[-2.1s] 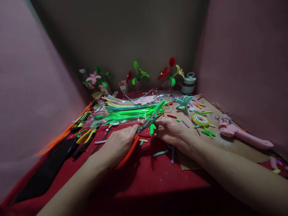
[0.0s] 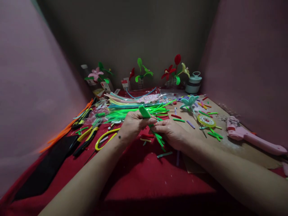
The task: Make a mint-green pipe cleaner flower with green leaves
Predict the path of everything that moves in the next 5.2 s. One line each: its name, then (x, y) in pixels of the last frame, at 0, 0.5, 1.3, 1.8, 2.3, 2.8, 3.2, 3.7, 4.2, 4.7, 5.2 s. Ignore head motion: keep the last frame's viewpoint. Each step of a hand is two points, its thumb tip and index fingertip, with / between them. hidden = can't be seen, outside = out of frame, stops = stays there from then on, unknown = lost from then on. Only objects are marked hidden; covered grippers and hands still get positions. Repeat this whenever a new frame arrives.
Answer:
green pipe cleaner leaf: (151, 124) (150, 125) (162, 103) (181, 101) (176, 101) (182, 105) (176, 112) (178, 110) (173, 108) (175, 110) (179, 112)
left hand: (157, 120)/(155, 121) (148, 110)/(149, 111) (140, 108)/(141, 108) (143, 121)/(144, 121) (132, 117)/(136, 117) (129, 112)/(131, 111) (130, 112)/(131, 112) (130, 113)/(132, 112) (135, 120)/(137, 114) (137, 121)/(135, 109) (146, 122)/(147, 112)
right hand: (151, 130)/(154, 133) (151, 130)/(159, 134) (166, 115)/(165, 112) (185, 106)/(184, 104) (182, 107)/(180, 107) (186, 109)/(185, 111) (181, 112)/(180, 111) (184, 113)/(182, 111) (179, 107)/(175, 107) (170, 107)/(163, 100) (161, 120)/(161, 121)

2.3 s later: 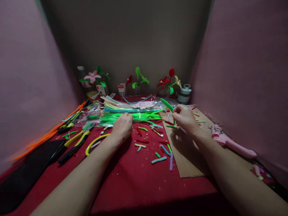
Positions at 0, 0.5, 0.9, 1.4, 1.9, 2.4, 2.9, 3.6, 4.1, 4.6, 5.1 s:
green pipe cleaner leaf: (171, 109) (176, 112) (170, 119) (173, 117) (168, 115) (171, 117) (174, 119) stops
green pipe cleaner: hidden hidden hidden hidden hidden hidden (154, 121) (179, 81) (121, 110) (131, 129) (130, 127)
green pipe cleaner: hidden hidden hidden hidden hidden hidden hidden hidden hidden (151, 114) (194, 59)
left hand: (128, 122)/(131, 122) (125, 117)/(126, 117) (126, 117)/(127, 117) (126, 118)/(128, 117) (130, 125)/(132, 119) (132, 126)/(131, 114) (141, 128)/(143, 118) (143, 127)/(143, 119) (129, 104)/(132, 113) (139, 117)/(140, 124) (134, 115)/(138, 122)
right hand: (175, 115)/(173, 115) (178, 117)/(177, 118) (174, 119)/(173, 119) (177, 120)/(175, 119) (172, 114)/(169, 115) (164, 114)/(158, 107) (156, 126)/(156, 127) (218, 83)/(212, 80) (161, 120)/(156, 121) (154, 116)/(151, 118) (190, 72)/(185, 70)

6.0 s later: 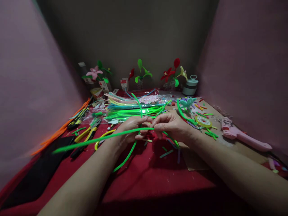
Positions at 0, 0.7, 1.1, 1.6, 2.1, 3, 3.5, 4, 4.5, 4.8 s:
green pipe cleaner: (138, 132) (149, 126) (148, 124) (154, 117) (148, 136) (141, 143) (141, 135) (141, 135) (143, 131) (134, 124)
green pipe cleaner: (146, 128) (143, 130) (157, 117) (157, 117) (149, 135) (143, 144) (143, 136) (144, 135) (146, 133) (137, 125)
left hand: (149, 119)/(152, 122) (154, 117)/(163, 121) (153, 124)/(153, 116) (152, 117)/(154, 117) (148, 107)/(150, 110) (137, 103)/(140, 121) (132, 99)/(140, 110) (121, 92)/(137, 102) (114, 92)/(121, 103) (99, 90)/(105, 96)
right hand: (154, 127)/(152, 127) (147, 131)/(149, 133) (155, 115)/(157, 117) (157, 117)/(159, 115) (151, 135)/(147, 130) (143, 151)/(139, 148) (144, 137)/(142, 141) (144, 140)/(145, 143) (144, 143)/(142, 130) (147, 134)/(139, 121)

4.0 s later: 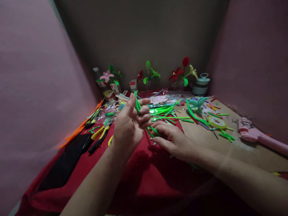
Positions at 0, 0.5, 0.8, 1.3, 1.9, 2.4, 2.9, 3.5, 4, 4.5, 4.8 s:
green pipe cleaner: (152, 133) (154, 130) (145, 123) (143, 120) (150, 132) (151, 134) (155, 135) (154, 126) (146, 138) (151, 132) (166, 129)
green pipe cleaner: (155, 134) (157, 131) (148, 123) (146, 122) (152, 130) (153, 134) (157, 133) (158, 125) (149, 141) (154, 137) (168, 133)
left hand: (134, 93)/(148, 102) (127, 93)/(134, 103) (113, 92)/(119, 96) (108, 100)/(110, 101) (143, 103)/(147, 109) (148, 105)/(150, 111) (142, 108)/(145, 110) (130, 105)/(126, 105) (131, 99)/(127, 97) (123, 79)/(117, 73) (150, 84)/(152, 83)
right hand: (154, 139)/(155, 141) (155, 141)/(152, 129) (158, 133)/(150, 120) (166, 133)/(157, 126) (149, 126)/(143, 119) (148, 128)/(144, 127) (165, 110)/(163, 114) (185, 140)/(176, 156) unknown

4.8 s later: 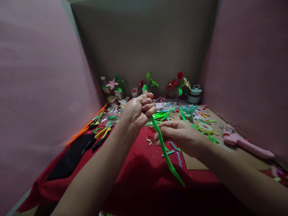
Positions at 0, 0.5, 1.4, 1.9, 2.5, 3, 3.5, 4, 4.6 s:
green pipe cleaner: (157, 128) (153, 127) (158, 122) (161, 120) (161, 122) (159, 124) (159, 126) (160, 124) (161, 120)
green pipe cleaner: (158, 131) (155, 128) (159, 123) (162, 122) (162, 124) (160, 125) (160, 127) (161, 125) (162, 121)
left hand: (147, 93)/(148, 94) (142, 105)/(144, 106) (158, 113)/(157, 116) (161, 117)/(157, 118) (161, 123)/(163, 121) (158, 122)/(160, 124) (159, 124)/(159, 128) (161, 125)/(156, 127) (161, 118)/(162, 120)
right hand: (161, 129)/(155, 134) (152, 130)/(152, 133) (160, 126)/(159, 127) (162, 124)/(161, 124) (162, 125)/(160, 124) (161, 128)/(160, 127) (161, 128)/(161, 128) (163, 127)/(161, 130) (162, 122)/(165, 123)

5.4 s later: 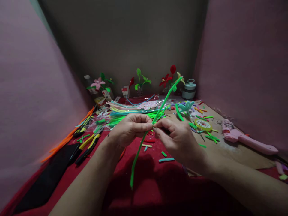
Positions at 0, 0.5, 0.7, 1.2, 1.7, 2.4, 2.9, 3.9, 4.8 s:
green pipe cleaner: (153, 125) (151, 125) (150, 126) (141, 126) (137, 125) (143, 128) (147, 131) (151, 129) (151, 128)
green pipe cleaner: (154, 125) (153, 126) (152, 128) (143, 127) (139, 127) (144, 130) (148, 133) (152, 131) (153, 130)
left hand: (154, 126)/(150, 129) (154, 124)/(149, 127) (153, 127)/(146, 130) (141, 126)/(136, 128) (137, 126)/(133, 126) (144, 129)/(139, 130) (147, 132)/(142, 133) (155, 126)/(151, 126) (153, 123)/(150, 126)
right hand: (155, 128)/(154, 134) (153, 129)/(154, 130) (155, 133)/(152, 133) (154, 145)/(148, 147) (156, 170)/(146, 170) (146, 147)/(146, 152) (149, 126)/(151, 131) (150, 130)/(153, 133) (150, 132)/(149, 130)

